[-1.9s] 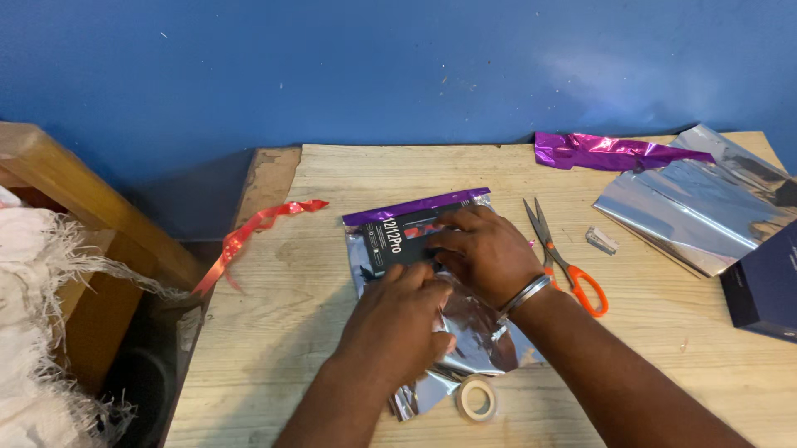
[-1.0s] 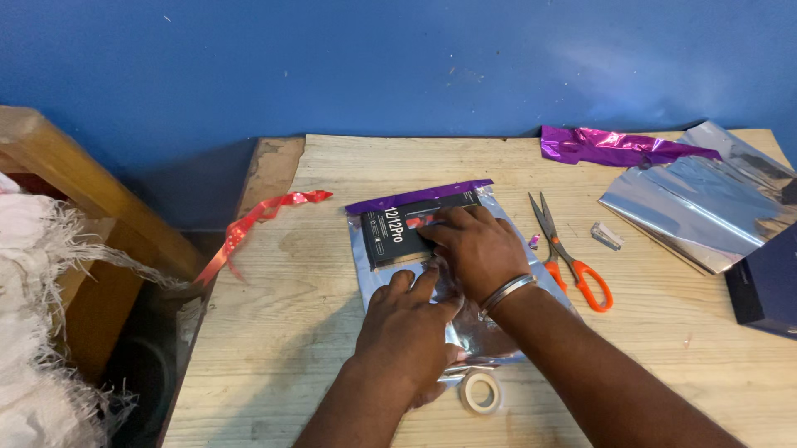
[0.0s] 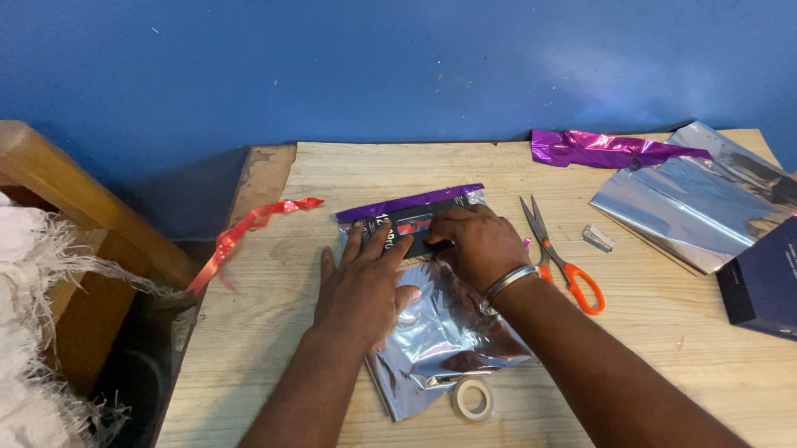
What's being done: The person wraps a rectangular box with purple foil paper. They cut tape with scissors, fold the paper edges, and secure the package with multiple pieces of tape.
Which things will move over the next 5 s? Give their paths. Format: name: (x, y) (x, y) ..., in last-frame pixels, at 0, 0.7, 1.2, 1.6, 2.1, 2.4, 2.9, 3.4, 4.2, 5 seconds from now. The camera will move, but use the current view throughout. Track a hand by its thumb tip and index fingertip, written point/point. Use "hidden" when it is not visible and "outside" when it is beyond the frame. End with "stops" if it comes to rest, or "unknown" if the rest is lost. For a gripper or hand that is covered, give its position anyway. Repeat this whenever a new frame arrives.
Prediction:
purple and silver foil sheet: (433, 301) (441, 300) (439, 297) (439, 275) (427, 213) (420, 204) (417, 205) stops
left hand: (415, 296)/(407, 235) (416, 283)/(407, 238) (411, 276)/(407, 235) (417, 275)/(406, 238) (352, 193)/(347, 231) (386, 229)/(377, 229) (371, 222)/(367, 234) (351, 216)/(350, 220) (357, 273)/(349, 280) (399, 252)/(396, 244)
right hand: (442, 256)/(432, 240) (533, 368)/(475, 287) (549, 363)/(515, 307) (521, 295)/(516, 280) (471, 157)/(476, 154) (450, 154)/(455, 150) (444, 222)/(455, 212) (435, 249)/(436, 245) (436, 253)/(435, 250) (442, 241)/(441, 236)

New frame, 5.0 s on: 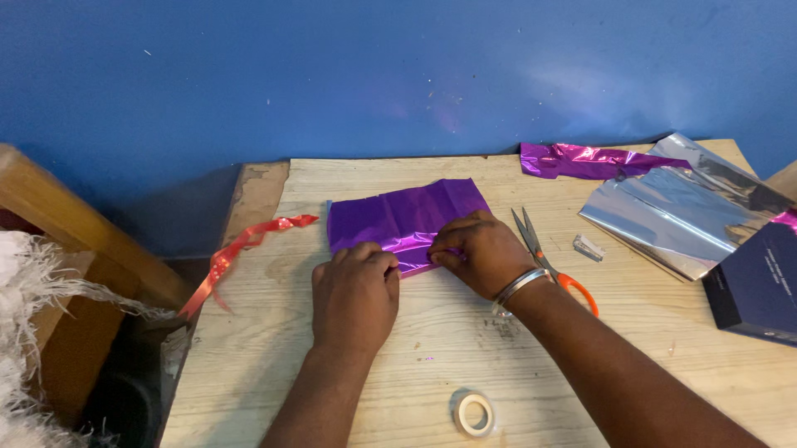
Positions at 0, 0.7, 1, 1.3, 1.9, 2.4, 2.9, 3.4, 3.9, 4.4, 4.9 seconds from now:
purple and silver foil sheet: (408, 227) (406, 228) (406, 226) (406, 228) (404, 224) (398, 230) (401, 239) (392, 248) (384, 249) (380, 256) (392, 240)
left hand: (397, 271)/(393, 263) (391, 267)/(374, 249) (387, 264)/(318, 240) (370, 258)/(302, 245) (366, 251)/(328, 251) (366, 236)/(296, 205) (375, 236)/(328, 223) (375, 230)/(348, 241) (358, 236)/(342, 243) (353, 247)/(351, 247) (388, 224)/(385, 225)
right hand: (439, 258)/(437, 253) (454, 245)/(492, 206) (454, 247)/(494, 198) (453, 247)/(501, 197) (454, 220)/(500, 208) (430, 243)/(469, 216) (435, 235)/(458, 206) (412, 253)/(430, 208) (420, 246)/(433, 211) (411, 241)/(425, 227) (410, 226)/(409, 243)

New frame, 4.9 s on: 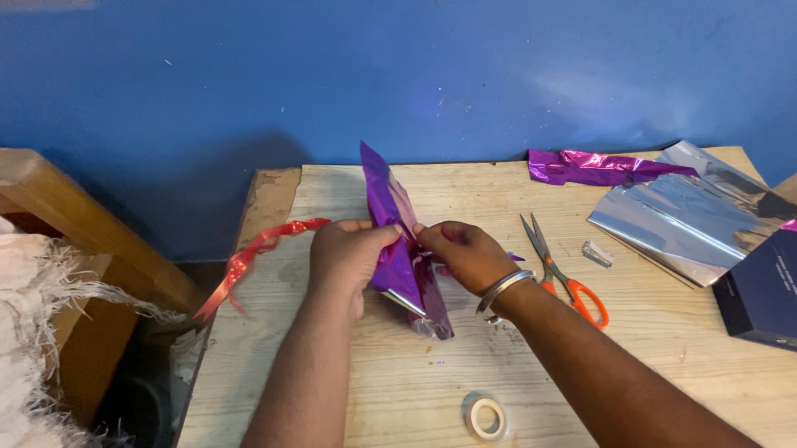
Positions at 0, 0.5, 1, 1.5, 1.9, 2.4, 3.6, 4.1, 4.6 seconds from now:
purple and silver foil sheet: (401, 245) (428, 256) (427, 256) (409, 252) (389, 240) (396, 261) (338, 204) (337, 203) (333, 197)
left hand: (397, 229)/(394, 230) (425, 227)/(426, 233) (429, 232)/(425, 239) (399, 227)/(389, 217) (393, 224)/(378, 227) (375, 242)/(375, 243) (322, 234)/(307, 223) (325, 230)/(315, 225) (327, 223)/(309, 213)
right hand: (419, 231)/(418, 247) (435, 227)/(422, 248) (437, 257)/(428, 243) (410, 271)/(416, 245) (398, 310)/(398, 247) (457, 306)/(444, 254) (453, 253)/(462, 242) (444, 250)/(469, 233) (459, 250)/(466, 246)

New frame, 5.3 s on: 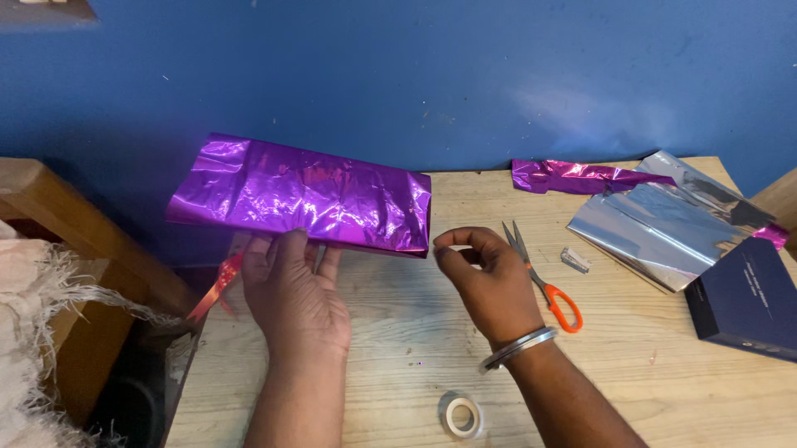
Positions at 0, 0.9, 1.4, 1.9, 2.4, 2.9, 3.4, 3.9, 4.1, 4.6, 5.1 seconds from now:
black 12/12Pro box: hidden hidden hidden hidden hidden hidden hidden hidden (400, 260) (418, 274) (423, 257)
purple and silver foil sheet: (305, 195) (307, 209) (313, 218) (324, 220) (366, 253) (421, 268) (410, 259) (409, 248) (444, 227) (454, 328) (454, 333)
left hand: (300, 228)/(277, 215) (300, 235)/(286, 222) (302, 238)/(291, 228) (317, 236)/(308, 221) (384, 248)/(369, 247) (386, 262)/(349, 257) (374, 254)/(378, 245) (388, 250)/(413, 253) (372, 239)/(401, 246) (390, 253)/(422, 264) (382, 250)/(418, 257)
right hand: (440, 254)/(440, 249) (423, 255)/(425, 251) (421, 263)/(429, 254) (413, 279)/(429, 213) (400, 330)/(412, 272) (444, 284)/(434, 265) (502, 229)/(504, 221) (435, 250)/(413, 242) (404, 288)/(407, 258) (439, 257)/(445, 264) (464, 239)/(454, 247)

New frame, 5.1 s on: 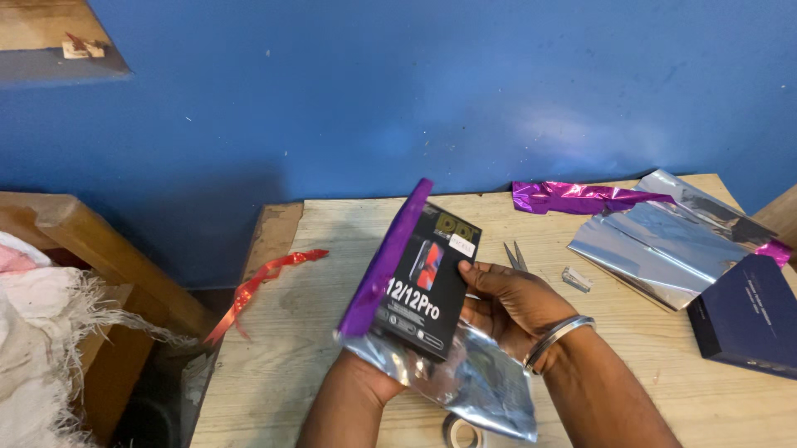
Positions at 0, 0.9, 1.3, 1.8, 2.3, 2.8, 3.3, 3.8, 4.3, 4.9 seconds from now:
black 12/12Pro box: (427, 281) (442, 269) (433, 279) stops
purple and silver foil sheet: (455, 355) (440, 347) (443, 348) (447, 340) stops
roll of clear tape: (463, 433) (463, 433) (463, 433) (463, 433) (463, 433) (463, 433) (463, 385) (462, 338) (427, 272) (437, 267)
left hand: (388, 274)/(423, 280) (399, 334)/(409, 335) (378, 365)/(357, 372) (435, 344)/(430, 319) (441, 355)/(437, 314) (439, 361)/(441, 299) (453, 426)/(467, 398) (447, 329)/(454, 334) (411, 267)/(415, 259) (440, 280)/(435, 244)
right hand: (466, 263)/(457, 271) (459, 277)/(455, 285) (466, 284)/(459, 303) (458, 353)/(464, 313) (457, 362)/(458, 310) (463, 347)/(459, 311) (469, 355)/(466, 350) (472, 290)/(460, 292) (446, 283)/(436, 276) (453, 285)/(438, 273)

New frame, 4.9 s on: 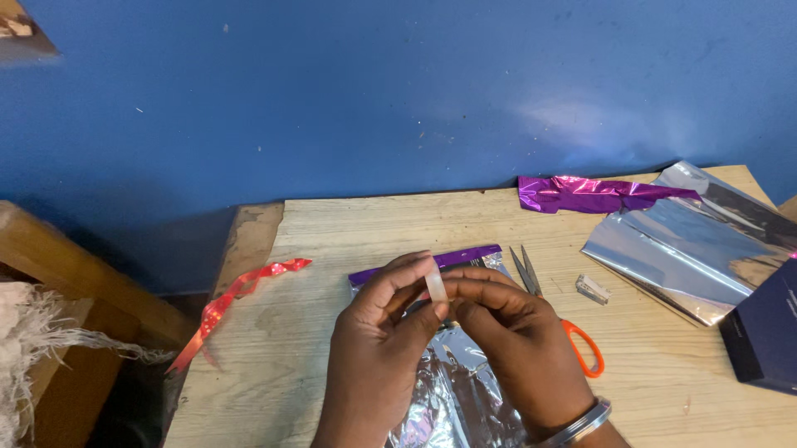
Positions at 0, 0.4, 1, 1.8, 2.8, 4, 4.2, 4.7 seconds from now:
roll of clear tape: (437, 289) (441, 281) (437, 289) (446, 299) (456, 290) (449, 315) (453, 317) (465, 311)
left hand: (442, 306)/(433, 260) (442, 310)/(450, 257) (418, 293)/(436, 277) (445, 293)/(448, 277) (437, 306)/(447, 286) (426, 315)/(432, 291) (428, 317)/(433, 289) (439, 319)/(447, 294)
right hand: (458, 308)/(439, 292) (465, 291)/(444, 286) (459, 306)/(457, 273) (449, 318)/(439, 297) (469, 290)/(462, 264) (488, 334)/(468, 309) (496, 337)/(477, 310) (493, 323)/(472, 296)

